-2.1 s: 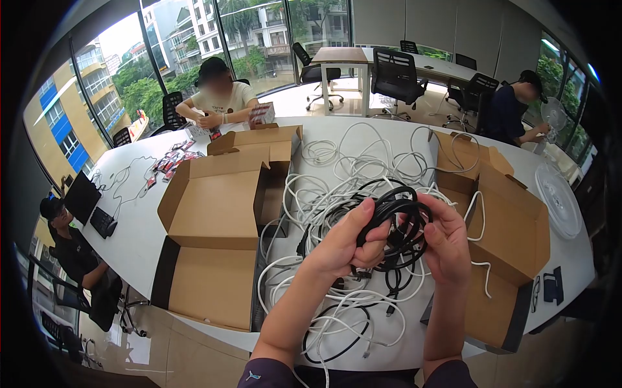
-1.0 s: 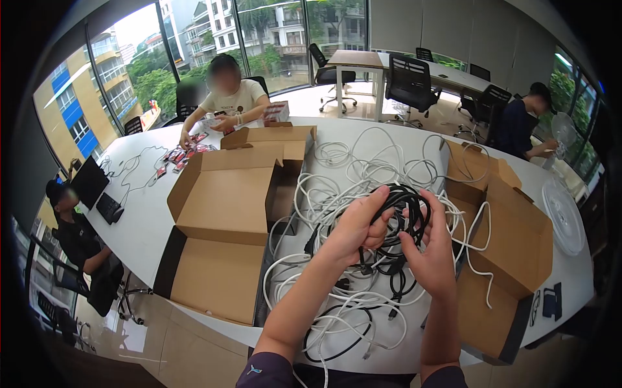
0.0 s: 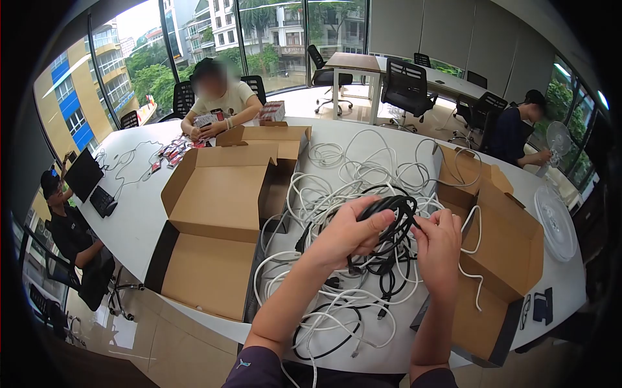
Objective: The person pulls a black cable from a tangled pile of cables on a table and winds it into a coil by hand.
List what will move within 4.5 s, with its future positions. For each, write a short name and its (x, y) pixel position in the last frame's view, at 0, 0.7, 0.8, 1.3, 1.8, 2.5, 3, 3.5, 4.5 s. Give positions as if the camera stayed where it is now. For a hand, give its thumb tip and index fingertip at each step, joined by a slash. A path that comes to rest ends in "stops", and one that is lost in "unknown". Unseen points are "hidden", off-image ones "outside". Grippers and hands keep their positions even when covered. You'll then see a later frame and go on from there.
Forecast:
black HDMI cable: (389, 225) (399, 231) (398, 231) (389, 221) (394, 225) (399, 235) (429, 214) (433, 224) (430, 218)
left hand: (390, 210)/(387, 216) (371, 197)/(375, 223) (373, 197)/(380, 221) (383, 200)/(392, 211) (396, 218)/(393, 213) (387, 209)/(396, 221) (407, 238)/(410, 227) (402, 239)/(410, 217) (421, 262)/(405, 194)
right hand: (419, 230)/(417, 219) (408, 233)/(400, 221) (409, 234)/(402, 221) (406, 245)/(396, 221) (397, 257)/(396, 217) (417, 244)/(404, 249) (452, 214)/(435, 225) (447, 219)/(430, 232) (439, 214)/(424, 233)

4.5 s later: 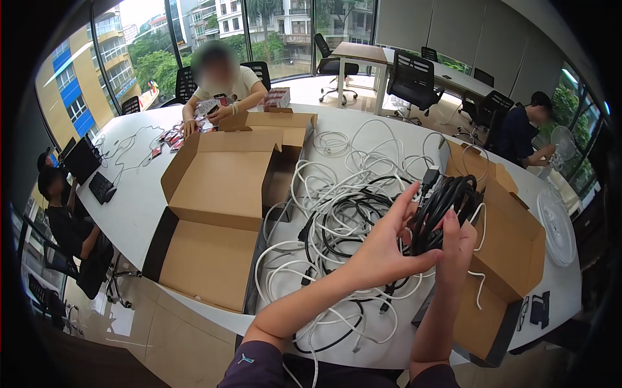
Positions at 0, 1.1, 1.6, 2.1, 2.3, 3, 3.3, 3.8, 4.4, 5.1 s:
black HDMI cable: (443, 213) (431, 209) (416, 211) (408, 202) (389, 194) (399, 200) (405, 196) (399, 193) (421, 198) (410, 196)
left hand: (433, 258)/(419, 187) (422, 244)/(432, 226) (420, 264)/(443, 229) (402, 209)/(414, 187) (371, 181)/(391, 167) (389, 200)/(389, 184) (394, 199)/(382, 172) (390, 195)/(378, 164) (396, 198)/(393, 171) (395, 188)/(397, 175)
right hand: (452, 210)/(436, 228) (458, 215)/(432, 231) (432, 225)/(413, 232) (447, 214)/(400, 228) (444, 219)/(418, 245) (419, 216)/(412, 214) (424, 219)/(417, 213) (414, 221)/(409, 213) (439, 220)/(433, 209) (431, 220)/(420, 204)

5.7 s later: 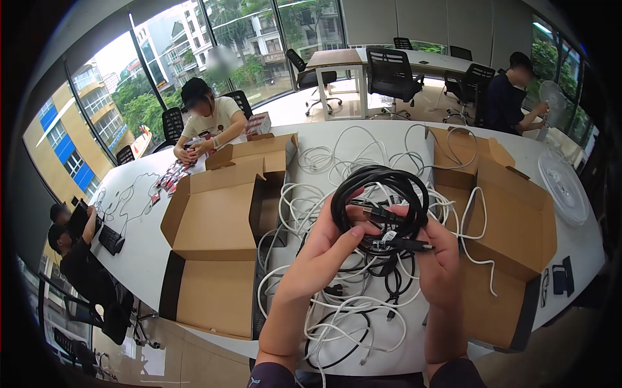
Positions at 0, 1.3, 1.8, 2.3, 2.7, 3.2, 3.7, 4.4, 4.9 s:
black HDMI cable: (380, 208) (412, 219) (370, 221) (380, 223) (293, 221) (196, 301) (184, 279) (192, 277) (192, 277)
left hand: (360, 228)/(360, 190) (403, 274)/(402, 250) (335, 233)/(338, 197) (307, 238)/(286, 186) (260, 323)/(220, 277) (341, 379)/(307, 364) (295, 382)/(266, 359) (258, 312)/(243, 275) (277, 310)/(272, 279)
right hand: (415, 230)/(394, 212) (462, 239)/(432, 220) (404, 263)/(384, 243) (420, 235)/(390, 238) (323, 261)/(320, 258) (210, 309)/(199, 300) (199, 285)/(187, 275) (352, 251)/(347, 228) (396, 316)/(384, 299)

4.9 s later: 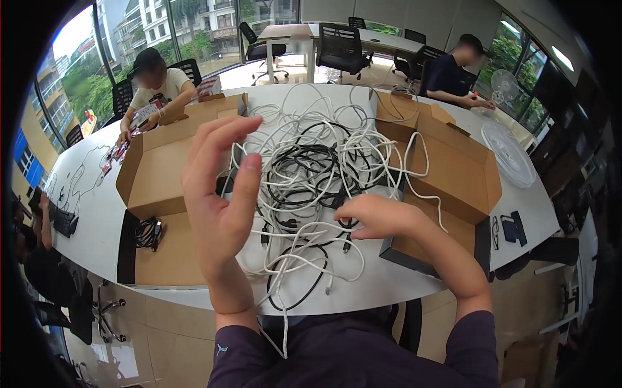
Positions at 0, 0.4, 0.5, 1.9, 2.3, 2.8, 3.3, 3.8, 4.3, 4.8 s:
black power cable: (306, 175) (306, 175) (305, 177) (337, 83) (372, 46) (360, 59) (321, 123) (321, 178) (300, 215) (296, 198)
white cable: hidden hidden hidden hidden (261, 170) (271, 161) (261, 155) (266, 161) (270, 137) hidden
left hand: (256, 157)/(254, 125) (246, 175)/(243, 137) (235, 174)/(233, 137) (236, 135)/(235, 110) (278, 133)/(270, 114) (271, 143)/(264, 139) (274, 161)/(283, 147) (284, 176)/(282, 170) (292, 152)/(295, 145) (231, 116)/(247, 109)
right hand: (354, 233)/(340, 217) (316, 227)/(315, 217) (314, 209)/(313, 204) (344, 40)/(329, 51) outside outside (341, 83)/(338, 68) (354, 143)/(337, 138) (333, 176)/(325, 140) (365, 147)/(354, 141)

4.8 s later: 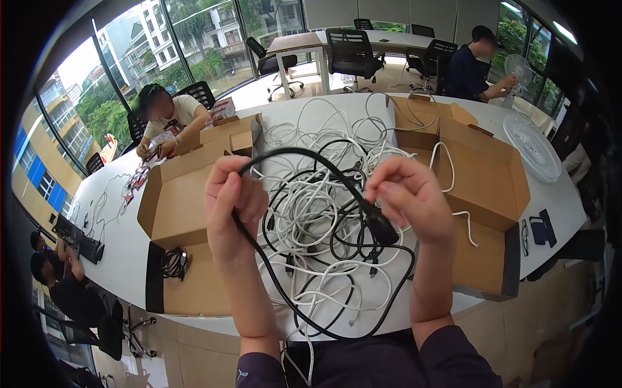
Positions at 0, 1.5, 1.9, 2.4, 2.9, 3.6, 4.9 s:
black power cable: (316, 233) (292, 289) (350, 225) (334, 229) (269, 256) (280, 253) (261, 245)
white cable: hidden hidden hidden hidden (321, 188) (323, 199) (319, 264)
left hand: (228, 175)/(244, 162) (180, 215)/(189, 203) (248, 191)/(261, 164) (330, 205)/(321, 174) (303, 178)/(299, 183) (307, 199)/(313, 197) (234, 247)/(248, 229)
right hand: (381, 188)/(369, 182) (392, 215)/(383, 204) (494, 177)/(501, 163) (391, 262)/(374, 209) (330, 260)/(309, 198) (310, 216)/(304, 203) (363, 174)/(354, 167)

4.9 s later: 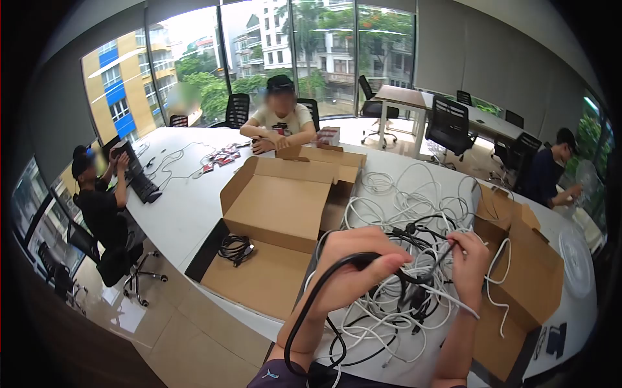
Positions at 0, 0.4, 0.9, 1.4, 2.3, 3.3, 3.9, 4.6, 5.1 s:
black power cable: (374, 272) (403, 281) (409, 288) (451, 280) (437, 275) (417, 271) (419, 274) (409, 271) (413, 285)
white cable: (442, 294) (444, 306) (454, 300) (452, 325) (428, 324) (433, 332) (428, 336) stops
left hand: (404, 264)/(404, 255) (407, 302)/(418, 261) (401, 292)/(415, 266) (438, 249)/(442, 233) (423, 227)/(426, 213) (434, 233)/(440, 223) (427, 230)/(433, 223) (420, 223)/(425, 212) (439, 249)/(444, 234)
right hand: (457, 245)/(453, 238) (483, 239)/(480, 229) (481, 237)/(480, 232) (479, 276)/(476, 266) (473, 356)/(470, 353) (453, 250)/(461, 230) (470, 240)/(467, 229) (459, 243)/(458, 230) (420, 257)/(431, 246)

